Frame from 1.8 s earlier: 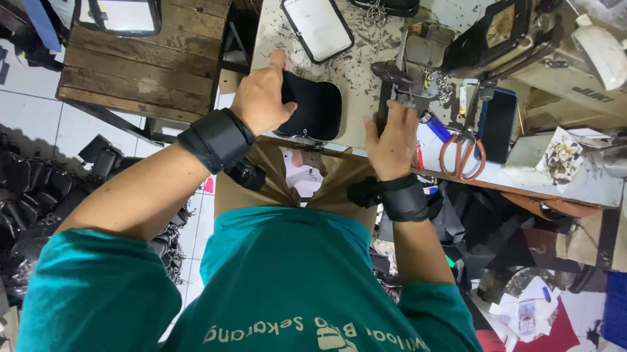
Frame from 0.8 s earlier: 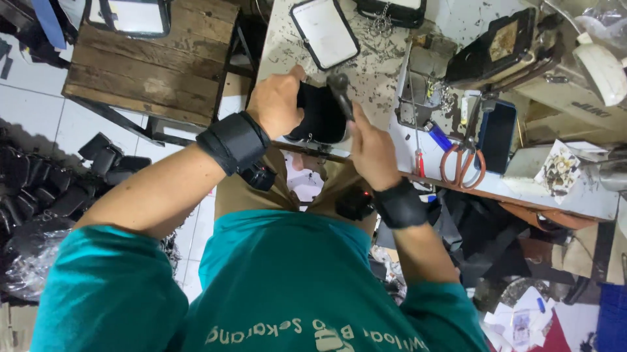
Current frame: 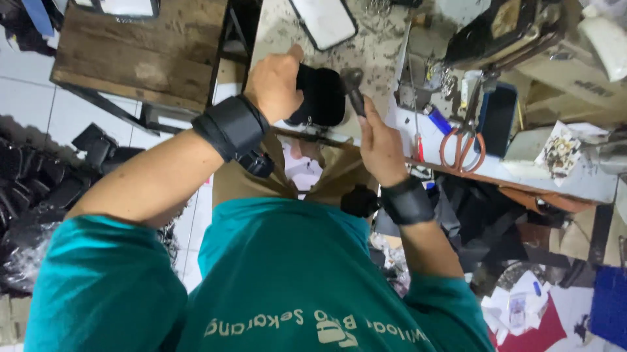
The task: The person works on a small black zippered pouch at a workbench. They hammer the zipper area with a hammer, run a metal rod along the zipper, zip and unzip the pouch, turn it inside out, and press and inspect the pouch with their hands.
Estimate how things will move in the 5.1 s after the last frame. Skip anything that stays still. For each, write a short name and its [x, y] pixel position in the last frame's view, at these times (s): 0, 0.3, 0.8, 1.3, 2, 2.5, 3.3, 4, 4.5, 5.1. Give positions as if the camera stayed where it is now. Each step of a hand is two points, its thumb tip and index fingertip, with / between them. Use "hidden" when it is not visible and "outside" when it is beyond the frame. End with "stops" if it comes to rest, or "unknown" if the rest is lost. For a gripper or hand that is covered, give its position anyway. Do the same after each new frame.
black zippered pouch: [315, 96] [315, 97] [314, 96] [317, 98] [314, 101] [316, 110] [321, 108] [320, 107] [319, 104] [318, 100]
dark metal hammer: [358, 100] [357, 119] [361, 128] [344, 130] [343, 121] [340, 104] [351, 94] [356, 94] [360, 109] [361, 127]
left hand: [302, 87]/[299, 46] [295, 92]/[295, 62] [295, 94]/[291, 65] [300, 95]/[292, 71] [298, 98]/[296, 65] [297, 109]/[295, 84] [295, 99]/[299, 76] [295, 96]/[300, 77] [294, 96]/[296, 75] [297, 94]/[294, 68]
right hand: [362, 123]/[364, 98] [362, 142]/[366, 116] [364, 153]/[371, 125] [356, 153]/[356, 126] [353, 146]/[355, 116] [351, 125]/[349, 97] [357, 115]/[358, 88] [366, 112]/[366, 88] [368, 127]/[369, 104] [369, 147]/[372, 120]

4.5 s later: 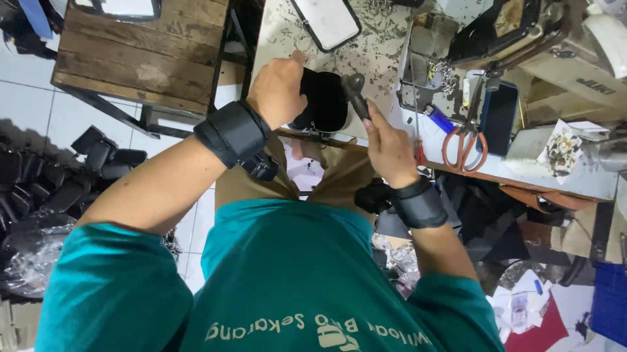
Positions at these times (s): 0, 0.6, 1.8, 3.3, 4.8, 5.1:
black zippered pouch: [318, 101] [318, 96] [290, 66] [278, 48] [322, 82] [322, 94]
dark metal hammer: [361, 106] [361, 124] [387, 86] [409, 110] hidden hidden
left hand: [293, 93]/[295, 72] [296, 91]/[293, 64] [252, 61]/[228, 12] [310, 87]/[269, 43] [273, 45]/outside [267, 46]/outside
right hand: [368, 124]/[369, 100] [370, 145]/[372, 117] [392, 108]/[394, 82] [327, 87]/[323, 81] [362, 76]/[390, 31] [355, 79]/[388, 47]

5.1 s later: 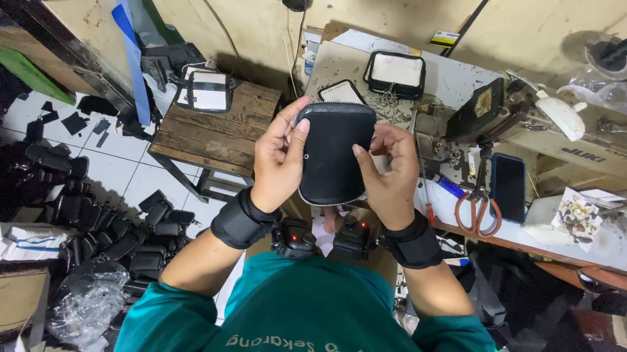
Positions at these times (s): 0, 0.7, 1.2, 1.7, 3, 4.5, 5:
black zippered pouch: [335, 154] [340, 163] [350, 167] [348, 173] [341, 173] [335, 179] [340, 189]
left hand: [301, 124]/[305, 99] [309, 123]/[323, 102] [315, 128]/[332, 112] [312, 136]/[333, 122] [318, 138]/[326, 123] [303, 138]/[309, 128] [341, 156]/[342, 151]
right hand: [358, 145]/[379, 126] [360, 162]/[374, 142] [381, 153]/[384, 148] [377, 149]/[379, 144] [371, 146]/[366, 144] [372, 153]/[391, 152] [359, 166]/[370, 171]

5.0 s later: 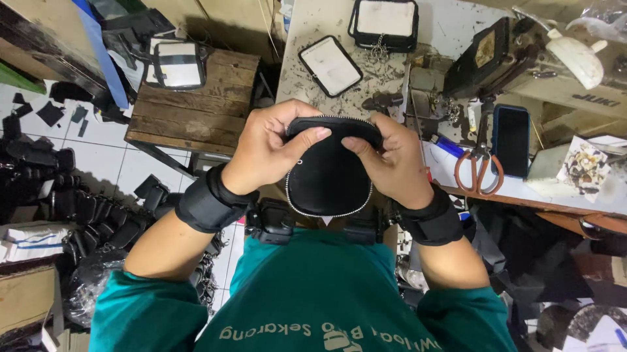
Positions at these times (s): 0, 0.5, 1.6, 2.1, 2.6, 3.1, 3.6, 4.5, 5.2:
black zippered pouch: [329, 166] [321, 157] [319, 165] [314, 170] [310, 148] [318, 133] [322, 138] stops
dark metal hammer: [382, 106] [382, 106] [382, 106] [382, 106] [382, 106] [382, 106] [382, 106] [312, 115] [326, 117]
left hand: [326, 129]/[326, 123] [301, 143]/[287, 144] [309, 120]/[317, 124] [317, 133]/[317, 127] [328, 125]/[318, 109] [306, 132]/[294, 119] [307, 136]/[304, 127] [307, 140]/[305, 134] [307, 139]/[305, 119]
right hand: [349, 137]/[361, 141] [340, 138]/[347, 140] [343, 132]/[346, 146] [346, 140]/[345, 138] [336, 144]/[344, 156] [333, 141]/[345, 158] [328, 149]/[319, 123] [347, 134]/[344, 119] [358, 140]/[353, 118]

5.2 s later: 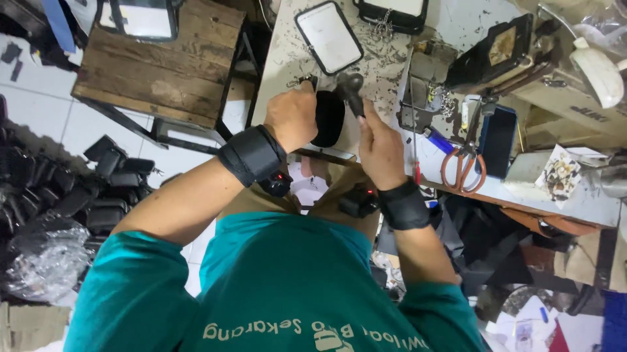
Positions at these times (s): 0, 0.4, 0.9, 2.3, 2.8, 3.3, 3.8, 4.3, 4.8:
dark metal hammer: [356, 103] [352, 105] [362, 112] [348, 146] [347, 138] [339, 136] [340, 117] [350, 119] [353, 102]
left hand: [306, 115]/[305, 93] [305, 115]/[304, 97] [302, 115]/[300, 117] [301, 117]/[304, 83] [310, 118]/[306, 93] [312, 119]/[307, 118] [307, 124]/[302, 92] stops
right hand: [365, 123]/[361, 98] [366, 127]/[360, 102] [367, 124]/[364, 106] [358, 167]/[358, 143] [355, 158]/[355, 133] [350, 153]/[345, 130] [345, 133]/[344, 111] [352, 134]/[355, 109] [362, 127]/[363, 99]

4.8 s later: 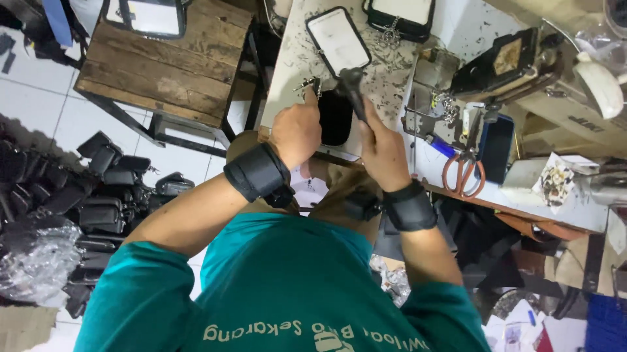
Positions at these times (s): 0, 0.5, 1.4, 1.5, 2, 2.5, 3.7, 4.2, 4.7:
black zippered pouch: [333, 117] [332, 116] [333, 115] [333, 114] [333, 109] [330, 111] [326, 96] [340, 93] [371, 118]
dark metal hammer: [358, 102] [359, 105] [370, 118] [364, 125] [367, 141] [350, 143] [387, 120] stops
metal rod with red handle: [414, 158] [414, 158] [414, 158] [414, 158] [414, 158] [414, 158] [414, 158] [422, 144] [450, 115]
left hand: [310, 123]/[307, 89] [311, 122]/[306, 91] [304, 121]/[308, 83] [306, 119]/[308, 81] [303, 115]/[306, 78] [301, 121]/[302, 84] [303, 107]/[297, 85] [310, 111]/[305, 79] [330, 133]/[325, 106]
right hand: [364, 126]/[366, 98] [365, 126]/[363, 96] [371, 144]/[380, 117] [366, 148]/[373, 122] [370, 165]/[378, 138] [358, 167]/[361, 141] [406, 150]/[413, 139] [416, 163]/[416, 159] [400, 142]/[423, 98]

